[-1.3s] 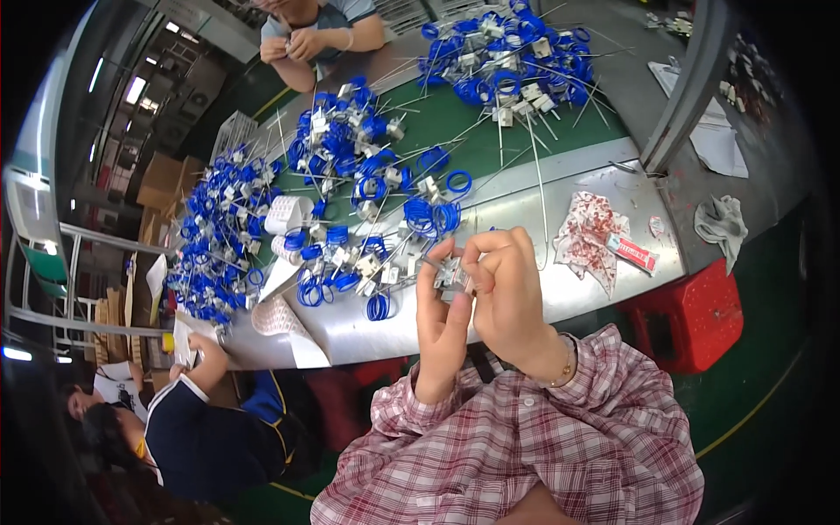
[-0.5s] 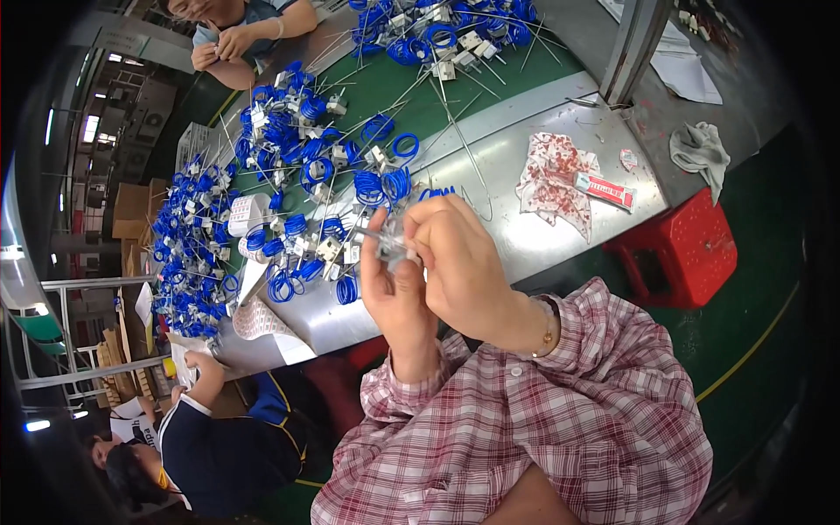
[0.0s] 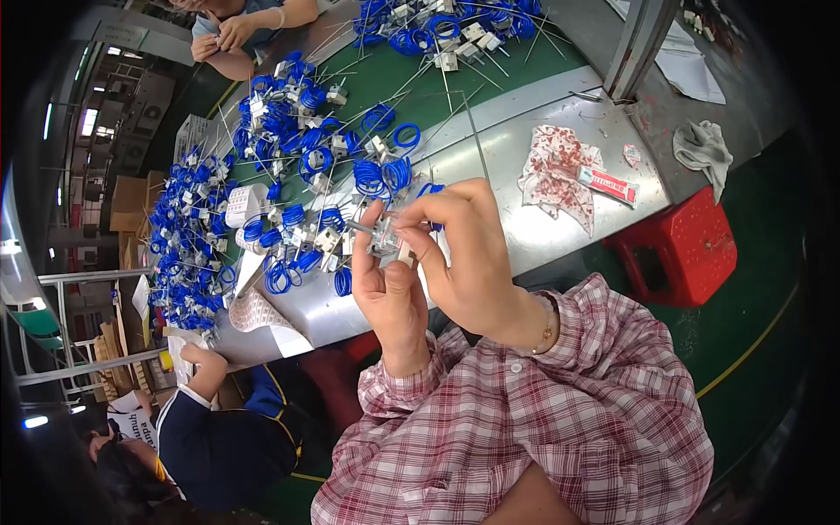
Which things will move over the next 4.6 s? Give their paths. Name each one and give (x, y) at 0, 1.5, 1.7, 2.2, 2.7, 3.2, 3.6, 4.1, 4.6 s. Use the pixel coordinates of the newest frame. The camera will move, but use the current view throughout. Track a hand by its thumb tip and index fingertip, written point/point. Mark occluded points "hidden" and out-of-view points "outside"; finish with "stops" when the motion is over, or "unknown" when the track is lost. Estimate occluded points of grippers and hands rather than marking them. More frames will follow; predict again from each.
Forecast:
thermostat with blue coil: (386, 240) (155, 150) (181, 126) hidden hidden hidden hidden hidden hidden
thermostat with blue coil: hidden hidden hidden hidden (321, 181) (242, 191) (343, 238) (384, 267) (383, 275)
left hand: (392, 266)/(374, 208) (166, 142)/(145, 142) (197, 107)/(169, 116) (238, 142)/(235, 132) (327, 191)/(314, 183) (258, 182)/(236, 177) (274, 264)/(319, 204) (328, 301)/(355, 226) (322, 313)/(353, 227)
right hand: (413, 231)/(416, 218) (637, 154)/(642, 149) (638, 154)/(644, 149) (645, 152)/(648, 151) (645, 150)/(646, 145) (645, 151)/(648, 139) (415, 266)/(399, 233) (414, 268)/(412, 247) (415, 271)/(413, 255)

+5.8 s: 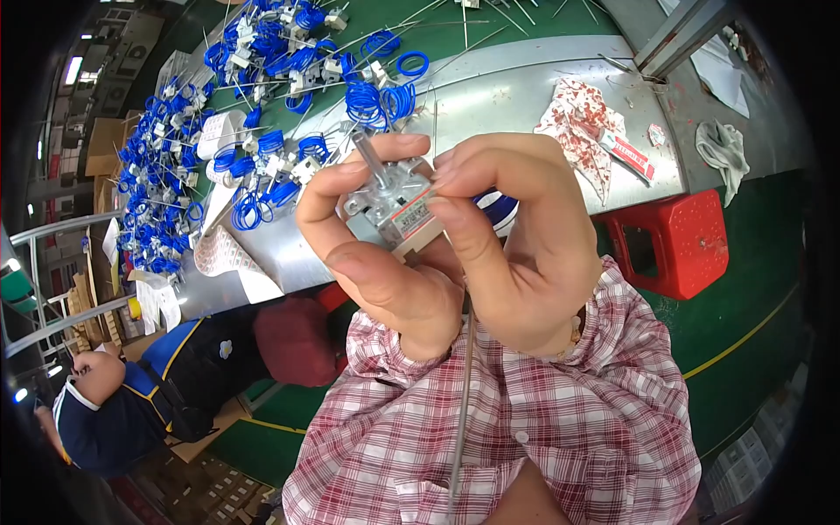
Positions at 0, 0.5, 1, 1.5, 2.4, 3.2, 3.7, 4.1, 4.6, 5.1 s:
thermostat with blue coil: (394, 210) (396, 208) (396, 202) (395, 203) (410, 203) (428, 188) (421, 170) (422, 161) (462, 145) (422, 141)
left hand: (305, 261)/(344, 162) (325, 266)/(343, 166) (343, 260)/(341, 163) (334, 259)/(345, 165) (367, 258)/(367, 145) (392, 225)/(377, 115) (388, 196)/(379, 106) (377, 172)/(374, 106) (443, 169)/(418, 77) (432, 178)/(379, 77)
right hand: (444, 204)/(462, 178) (445, 200)/(462, 178) (447, 198)/(457, 180) (450, 203)/(454, 184) (466, 200)/(467, 183) (475, 188)/(487, 171) (474, 170)/(482, 155) (465, 172)/(475, 159) (496, 149)/(528, 141) (456, 134)/(493, 143)

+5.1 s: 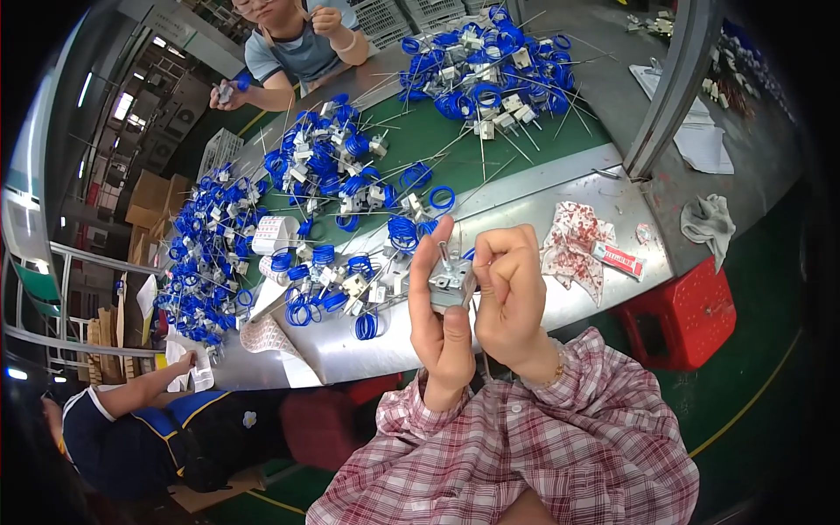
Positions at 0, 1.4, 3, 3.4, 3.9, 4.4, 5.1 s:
thermostat with blue coil: (450, 281) (466, 257) (229, 232) (254, 143) hidden hidden hidden
thermostat with blue coil: (412, 205) (412, 205) (412, 205) (412, 205) (412, 205) (408, 200) (164, 259)
left hand: (455, 308)/(423, 233) (460, 279)/(441, 221) (203, 242)/(217, 213) (265, 142)/(259, 138) (403, 183)/(411, 172) (404, 211)/(405, 189) (140, 247)/(165, 224)
right hand: (473, 272)/(495, 280) (488, 259)/(509, 267) (643, 228)/(651, 229) (643, 227)/(649, 222) (651, 226)/(655, 225) (652, 230)/(653, 222) (654, 234)/(655, 225)

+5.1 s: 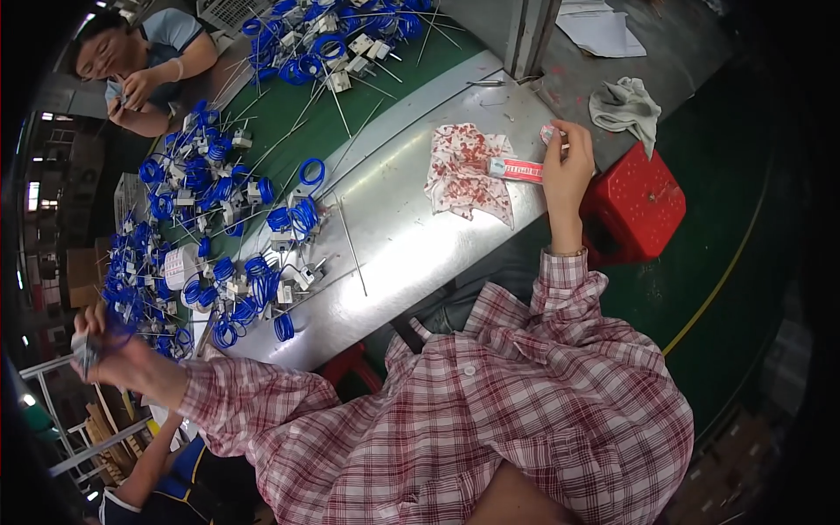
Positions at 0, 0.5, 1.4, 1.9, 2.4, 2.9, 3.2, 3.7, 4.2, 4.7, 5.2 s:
thermostat with blue coil: (89, 352) hidden hidden hidden (319, 170) stops
red and white glue tube: (517, 169) (527, 164) (593, 216) (544, 233) (465, 291) (435, 296) (439, 296) (443, 299) hidden hidden hidden
bent wire with metal probe: (484, 84) (484, 84) (466, 86) (469, 150) (343, 210) (358, 239) (358, 239) (362, 235) (371, 235) (370, 229) (368, 239)
left hand: (70, 351)/(78, 319) (311, 173)/(297, 160) (454, 111)/(456, 102) (418, 87)/(449, 101) (356, 277)/(377, 248) (369, 298)/(411, 276) (372, 303)/(415, 281) (396, 304)/(407, 296) (404, 310)/(420, 308) (352, 292)/(376, 301) (351, 314)/(389, 330)
right hand: (558, 135)/(556, 125) (517, 168)/(523, 143) (602, 222)/(604, 164) (546, 235)/(535, 187) (450, 295)/(435, 269) (440, 305)/(427, 285) (441, 303)/(420, 278) (441, 304)/(419, 275) (451, 276)/(421, 282) (440, 290)/(417, 288) (435, 300)/(427, 287)

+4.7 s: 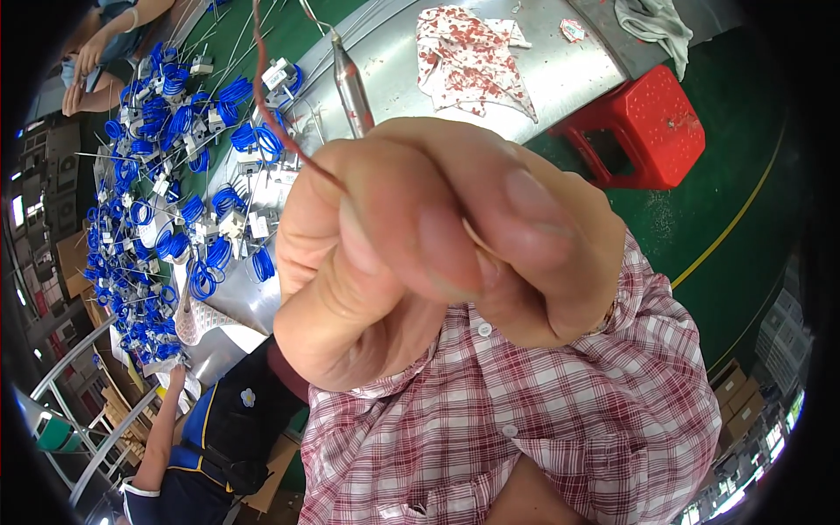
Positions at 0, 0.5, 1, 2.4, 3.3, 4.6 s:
bent wire with metal probe: (310, 68) (293, 71) (368, 64) hidden hidden (200, 264)
left hand: (285, 206)/(332, 219) (281, 254)/(365, 281) (376, 216)/(459, 250) (415, 113)/(429, 79) (396, 210)/(360, 152) (173, 270)/(168, 253)
right hand: (455, 199)/(420, 194) (450, 215)/(438, 191) (471, 221)/(469, 179) (480, 105)/(476, 85) (454, 167)/(440, 149) (352, 292)/(315, 249)

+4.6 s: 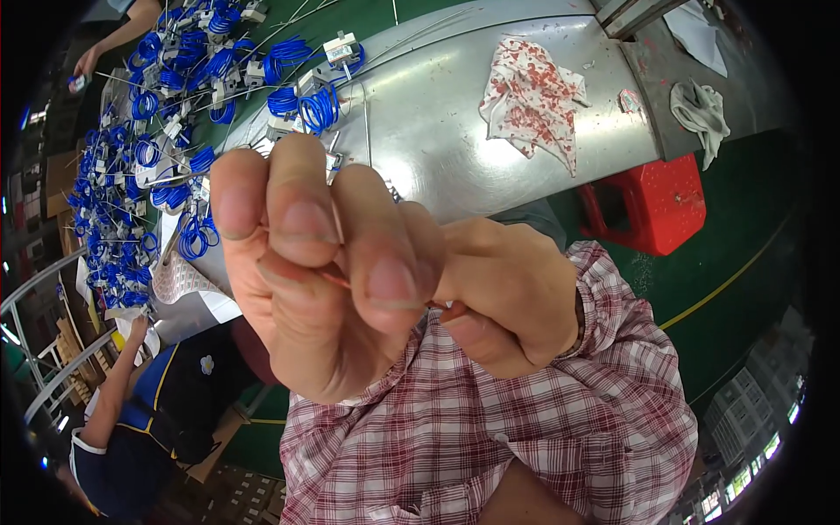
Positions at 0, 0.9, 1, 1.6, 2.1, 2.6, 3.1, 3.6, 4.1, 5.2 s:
red and white glue tube: (454, 312) hidden hidden hidden hidden (543, 227) (678, 261) (704, 286) (707, 278) hidden
bent wire with metal probe: (331, 277) (218, 140) (210, 146) (342, 207) (373, 188) (552, 166) (728, 177) (741, 137) (738, 127) hidden
left hand: (287, 277)/(266, 245) (382, 292)/(274, 188) (377, 291)/(271, 195) (446, 273)/(318, 218) (466, 258)/(368, 171) (455, 126)/(536, 75) (700, 154)/(693, 135) (718, 206)/(719, 172) (717, 232)/(715, 193) (265, 195)/(256, 170)
right hand: (432, 316)/(416, 268) (448, 297)/(419, 250) (443, 298)/(414, 251) (455, 288)/(425, 239) (461, 266)/(436, 223) (546, 234)/(504, 198) (715, 209)/(674, 214) (716, 244)/(695, 320) (721, 250)/(692, 332) (664, 38)/(679, 34)

